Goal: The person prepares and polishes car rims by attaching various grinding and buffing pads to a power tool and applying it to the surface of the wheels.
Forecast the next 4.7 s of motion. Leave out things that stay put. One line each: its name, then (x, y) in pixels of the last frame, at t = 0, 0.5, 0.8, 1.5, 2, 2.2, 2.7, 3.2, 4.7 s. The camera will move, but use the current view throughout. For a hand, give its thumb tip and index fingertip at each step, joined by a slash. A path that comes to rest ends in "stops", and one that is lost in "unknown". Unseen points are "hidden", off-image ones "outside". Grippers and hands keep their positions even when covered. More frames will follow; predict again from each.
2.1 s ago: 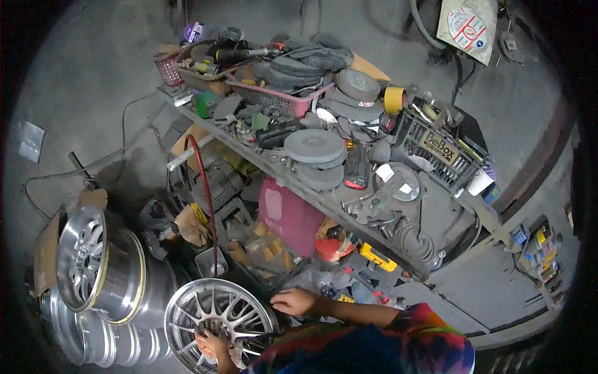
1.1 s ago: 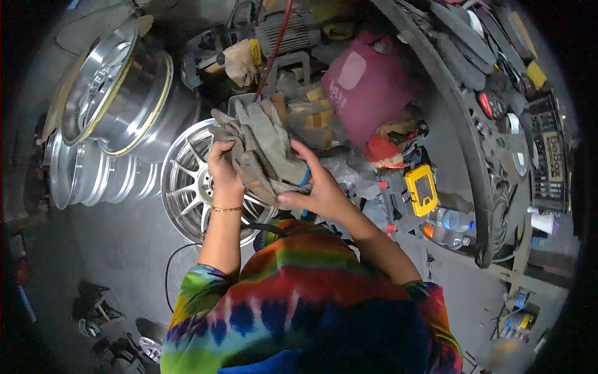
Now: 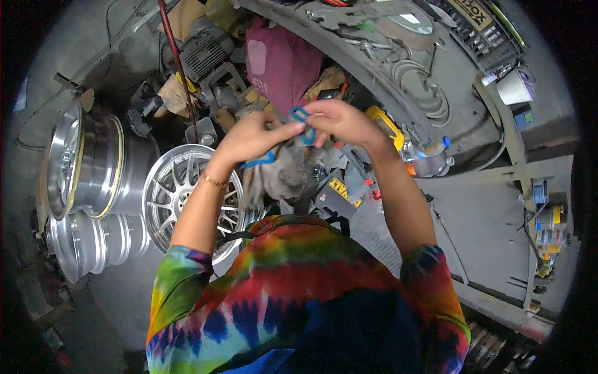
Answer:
grey work glove with blue cuff: (294, 159) (278, 129) (263, 118) (288, 176) (286, 174) (266, 174) (264, 157) hidden hidden
grey work glove with blue cuff: (259, 182) (248, 142) (246, 143) hidden hidden hidden hidden hidden hidden
left hand: (291, 126)/(270, 137) (275, 117)/(258, 105) (256, 104)/(257, 109) (267, 162)/(261, 154) (277, 181)/(271, 184) (271, 186)/(270, 186) (269, 151)/(269, 140) (261, 146)/(260, 133) (274, 143)/(275, 136)
right hand: (309, 114)/(301, 117) (285, 102)/(292, 109) (288, 116)/(293, 110) (275, 167)/(278, 168) (280, 175)/(285, 180) (272, 188)/(277, 185) (266, 182)/(274, 180) (266, 199)/(270, 196) (257, 174)/(271, 171)

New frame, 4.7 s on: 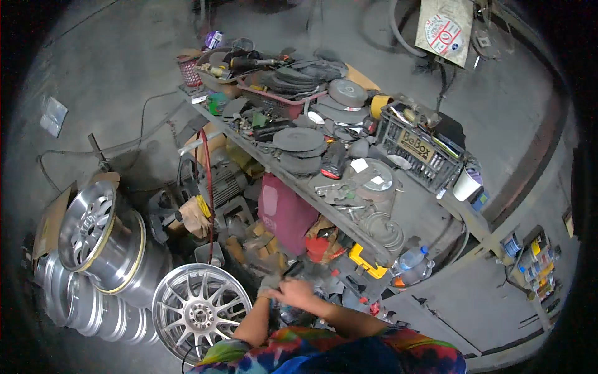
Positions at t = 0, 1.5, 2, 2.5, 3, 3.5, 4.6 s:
left hand: (286, 274)/(286, 269) (306, 286)/(301, 283) (278, 262)/(267, 260) (244, 244)/(255, 243) (177, 192)/(171, 182) (310, 62)/(314, 58) (299, 31)/(308, 21)
right hand: (273, 296)/(284, 295) (289, 308)/(291, 304) (285, 286)/(290, 280) (262, 290)/(275, 288) (273, 284)/(280, 285) (380, 332)/(384, 334) (376, 362)/(377, 364)

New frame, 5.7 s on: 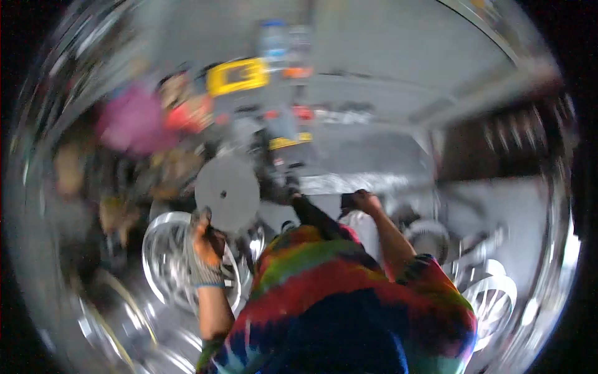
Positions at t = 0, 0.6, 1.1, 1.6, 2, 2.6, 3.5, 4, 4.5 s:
grey abrasive disc: (225, 194) (449, 302) (442, 333) (446, 328) (444, 320) stops
grey work glove with blue cuff: hidden (377, 295) (363, 343) (374, 336) (379, 333) (426, 350) (440, 336) (385, 334) (400, 322)
left hand: (200, 223)/(204, 213) (442, 290)/(452, 288) (436, 330)/(441, 333) (444, 320)/(448, 323) (440, 313)/(443, 316) (440, 335)/(445, 326) (447, 336)/(448, 330) (396, 328)/(389, 326) (384, 336)/(382, 331)
right hand: (348, 198)/(353, 195) (389, 299)/(387, 297) (369, 346)/(366, 345) (379, 339)/(375, 338) (383, 337)/(379, 336) (427, 355)/(428, 351) (447, 337)/(445, 330) (403, 333)/(407, 330) (407, 315)/(401, 309)

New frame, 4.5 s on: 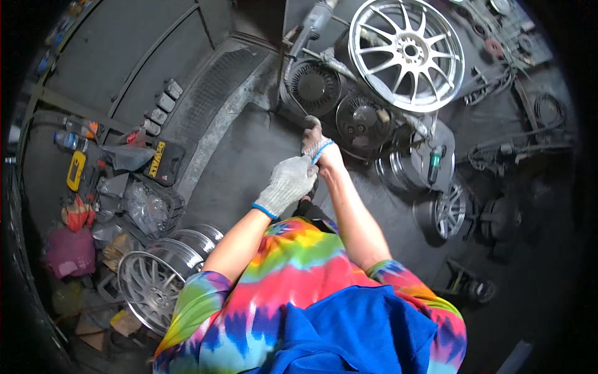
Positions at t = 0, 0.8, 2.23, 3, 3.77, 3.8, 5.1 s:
left hand: (315, 170)/(308, 169) (300, 163)/(291, 168) (119, 120)/(117, 124) unknown
right hand: (315, 128)/(306, 133) (289, 89)/(276, 85) (149, 103)/(133, 99) (156, 117)/(162, 109) (81, 113)/(83, 107) (71, 112)/(71, 105) (208, 34)/(194, 45)

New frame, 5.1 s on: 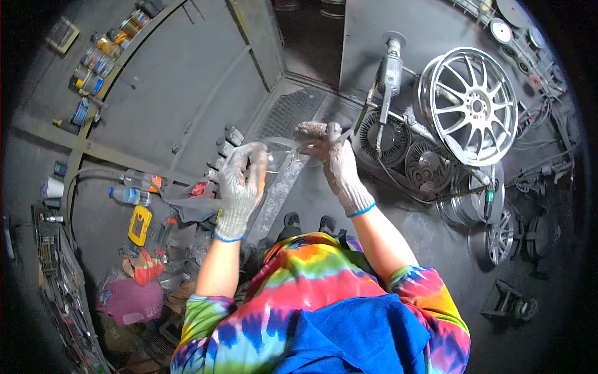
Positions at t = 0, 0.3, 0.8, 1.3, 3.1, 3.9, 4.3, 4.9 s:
clear safety glasses: (283, 150) (290, 154) (280, 183) hidden hidden hidden hidden hidden
left hand: (261, 155)/(260, 148) (253, 147)/(256, 139) (171, 257)/(170, 210) (116, 241)/(119, 204) (68, 201)/(76, 133) outside (493, 36)/(477, 30) (390, 35)/(389, 38)
right hand: (330, 127)/(306, 132) (319, 148)/(318, 139) (365, 298)/(365, 254) outside/(379, 336) (427, 261)/(443, 195) unknown

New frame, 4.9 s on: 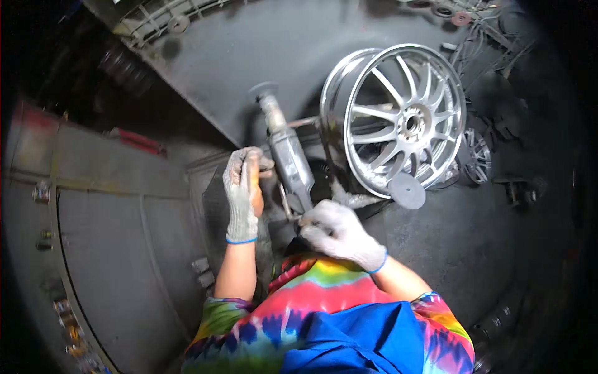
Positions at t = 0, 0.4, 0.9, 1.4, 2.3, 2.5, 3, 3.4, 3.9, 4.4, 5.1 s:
straight grinder with grey wheel: (288, 154) (286, 159) (280, 154) (315, 166) (379, 151) (373, 144) (339, 153) (327, 169) (341, 130) (347, 149) (348, 151)
open-end metal wrench: hidden outside hidden hidden outside outside (295, 92) (306, 119) (393, 74) (306, 44) hidden
left hand: (254, 158)/(256, 157) (270, 124)/(269, 136) (276, 117)/(272, 112) (327, 181)/(320, 150) outside outside (242, 102)/(245, 90) (248, 114)/(264, 101) (341, 164)/(370, 127) (252, 0)/(265, 2) (345, 116)/(333, 101)
right hand: (308, 236)/(310, 227) (312, 196)/(316, 192) (322, 165)/(324, 161) (307, 154)/(313, 102) (389, 128)/(378, 100) (365, 132)/(369, 94) (325, 154)/(324, 104) (330, 180)/(318, 123) (314, 93)/(317, 72) (317, 126)/(309, 94) (327, 137)/(320, 98)

